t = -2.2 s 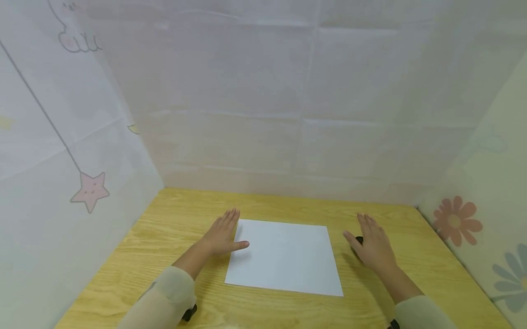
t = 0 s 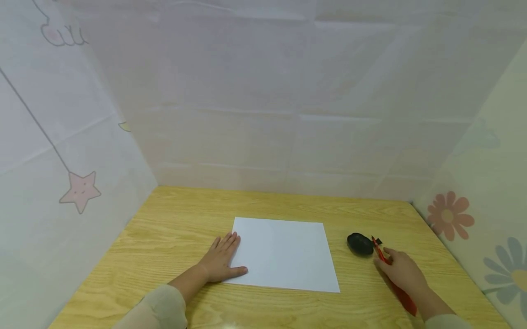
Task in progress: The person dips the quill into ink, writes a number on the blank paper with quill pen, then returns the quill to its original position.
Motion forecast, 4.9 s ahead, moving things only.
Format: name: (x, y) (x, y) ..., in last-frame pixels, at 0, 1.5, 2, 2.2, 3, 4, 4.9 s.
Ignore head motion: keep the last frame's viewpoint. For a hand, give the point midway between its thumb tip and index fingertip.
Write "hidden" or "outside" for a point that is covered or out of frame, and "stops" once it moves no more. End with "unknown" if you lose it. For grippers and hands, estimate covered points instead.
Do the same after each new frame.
red feather quill pen: (393, 275) (393, 273) (392, 268) (391, 265) (381, 253) (370, 240) (409, 247)
right hand: (386, 254) (386, 247) (392, 239) (393, 235) (389, 228) (385, 225) (386, 224)

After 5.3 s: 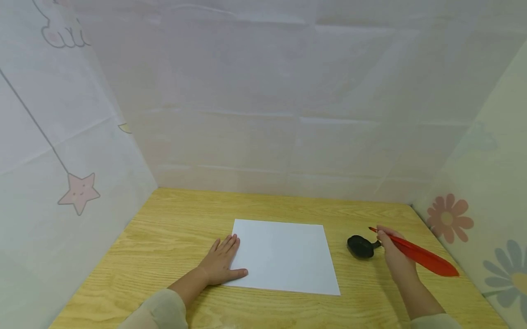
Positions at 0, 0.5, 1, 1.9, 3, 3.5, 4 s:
red feather quill pen: (414, 252) (411, 254) (405, 253) (403, 252) (383, 238) (359, 229) (345, 227)
right hand: (383, 228) (380, 240) (376, 245) (375, 246) (355, 229) (336, 223) (324, 221)

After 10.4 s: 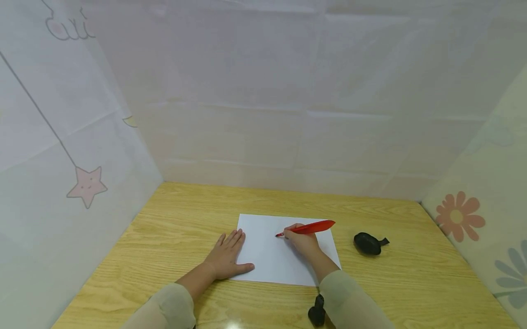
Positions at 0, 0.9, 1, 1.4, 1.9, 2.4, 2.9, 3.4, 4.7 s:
red feather quill pen: (306, 229) (306, 230) (307, 231) (306, 231) (307, 232) (308, 234) (311, 234) (315, 235) (325, 230)
right hand: (290, 233) (290, 237) (290, 237) (291, 240) (291, 243) (294, 246) (297, 248) (301, 248) (310, 242)

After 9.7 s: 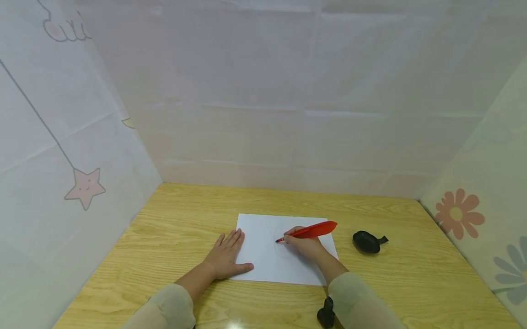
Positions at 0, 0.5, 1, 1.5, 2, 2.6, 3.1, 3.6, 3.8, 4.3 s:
red feather quill pen: (307, 232) (306, 233) (311, 231) (322, 229) (338, 229) (367, 232) (394, 241) (409, 248) (404, 250) (395, 255)
right hand: (290, 238) (289, 240) (291, 235) (301, 228) (316, 224) (343, 222) (370, 227) (388, 234) (390, 237) (398, 237)

